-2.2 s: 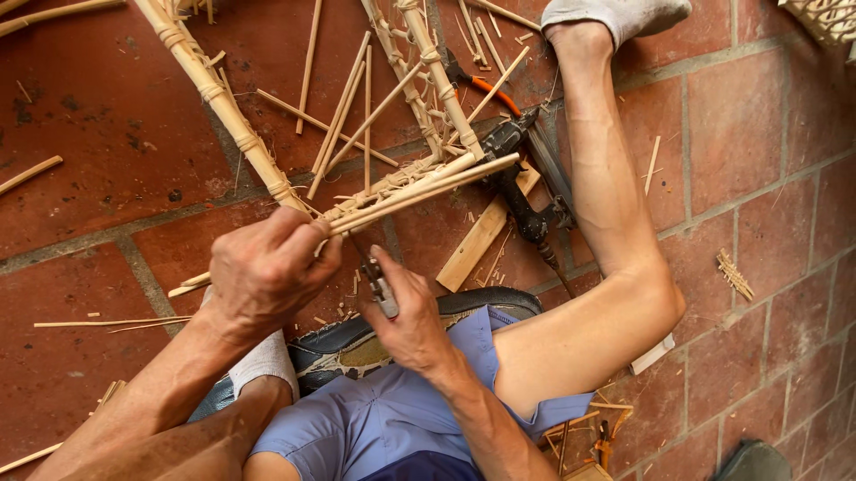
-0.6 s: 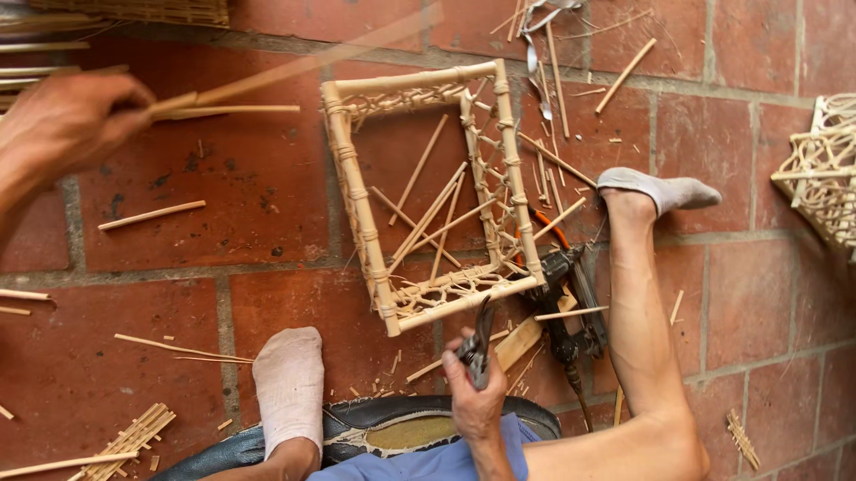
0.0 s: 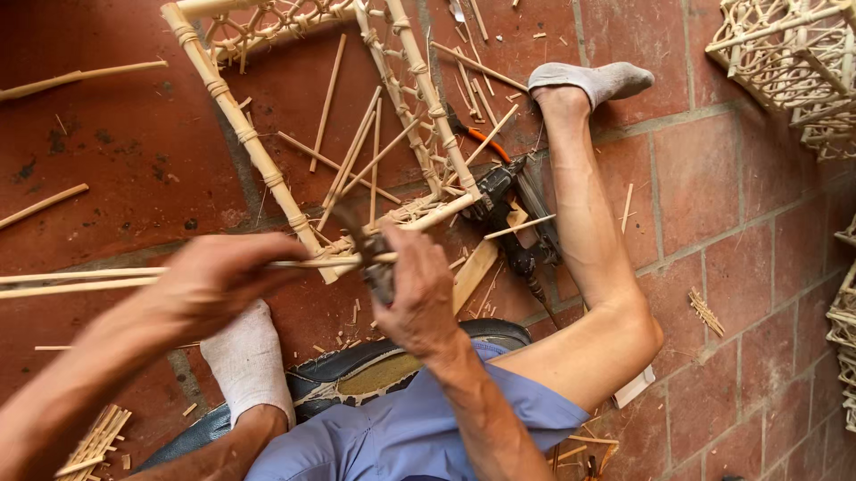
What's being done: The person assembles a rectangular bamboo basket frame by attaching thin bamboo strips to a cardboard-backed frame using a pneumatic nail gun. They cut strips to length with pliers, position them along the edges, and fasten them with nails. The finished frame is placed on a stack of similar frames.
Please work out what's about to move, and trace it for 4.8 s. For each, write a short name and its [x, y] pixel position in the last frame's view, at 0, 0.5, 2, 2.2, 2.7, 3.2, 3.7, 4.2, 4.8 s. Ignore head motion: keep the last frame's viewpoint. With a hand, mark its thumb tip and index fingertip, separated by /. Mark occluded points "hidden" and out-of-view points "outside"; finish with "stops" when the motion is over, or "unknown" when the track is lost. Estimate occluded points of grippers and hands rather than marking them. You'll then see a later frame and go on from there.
red-handled pruning shears: [373, 265] [411, 293] [500, 240] [499, 242] [489, 227] [484, 225] [489, 203] [494, 192] [488, 187]
pair of long bamboo strips: [167, 275] [209, 291] [298, 311] [315, 300] [321, 297] [324, 298] [333, 283] [306, 277] [307, 280]
left hand: [300, 281]/[310, 261] [367, 280]/[372, 265] [289, 330]/[284, 309] [290, 309]/[281, 302] [288, 309]/[272, 322] [302, 305]/[288, 305] [326, 293]/[311, 286] [338, 274]/[319, 276] [329, 273]/[314, 273]
right hand: [371, 263]/[389, 216] [414, 293]/[437, 252] [463, 236]/[473, 228] [464, 238]/[475, 227] [456, 222]/[466, 220] [454, 221]/[461, 222] [455, 200]/[477, 205] [455, 187]/[479, 183] [456, 185]/[472, 190]

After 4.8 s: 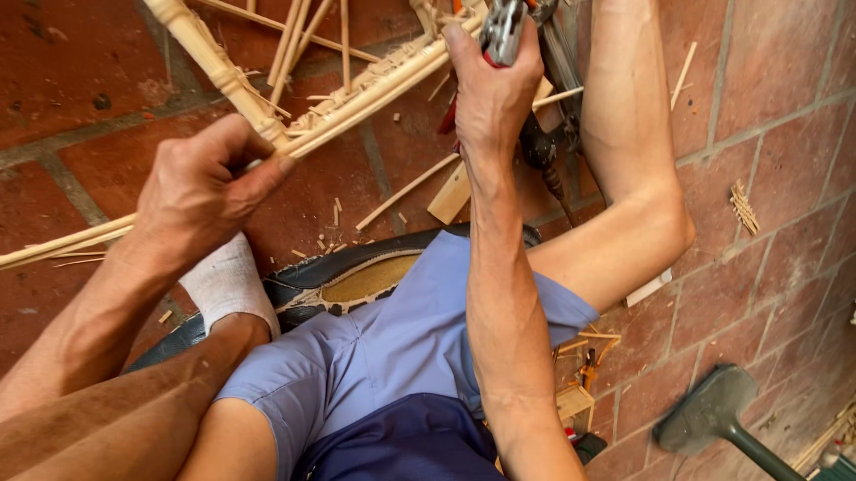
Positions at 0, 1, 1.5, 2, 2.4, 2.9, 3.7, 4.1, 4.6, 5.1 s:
red-handled pruning shears: [502, 29] [360, 196] [386, 188] [353, 147] [445, 141] [462, 130] [448, 117] [454, 109] [463, 91] [372, 196]
pair of long bamboo strips: [247, 171] [242, 152] [161, 201] [119, 184] [178, 210] [210, 177] [213, 172] [214, 168] [165, 167] [149, 146]
left hand: [284, 162]/[264, 162] [300, 146]/[278, 148] [325, 162]/[305, 157] [257, 158]/[258, 150] [335, 183]/[340, 161] [199, 208]/[196, 172] [203, 201]/[195, 168] [216, 191]/[212, 152] [212, 175]/[197, 157] [196, 150]/[171, 145]
right hand: [454, 27]/[477, 37] [346, 220]/[361, 141] [355, 200]/[375, 196] [319, 166]/[325, 137] [405, 148]/[421, 129] [415, 123]/[436, 107] [403, 108]/[421, 111] [410, 97]/[424, 102] [415, 85]/[431, 77] [346, 208]/[360, 166]

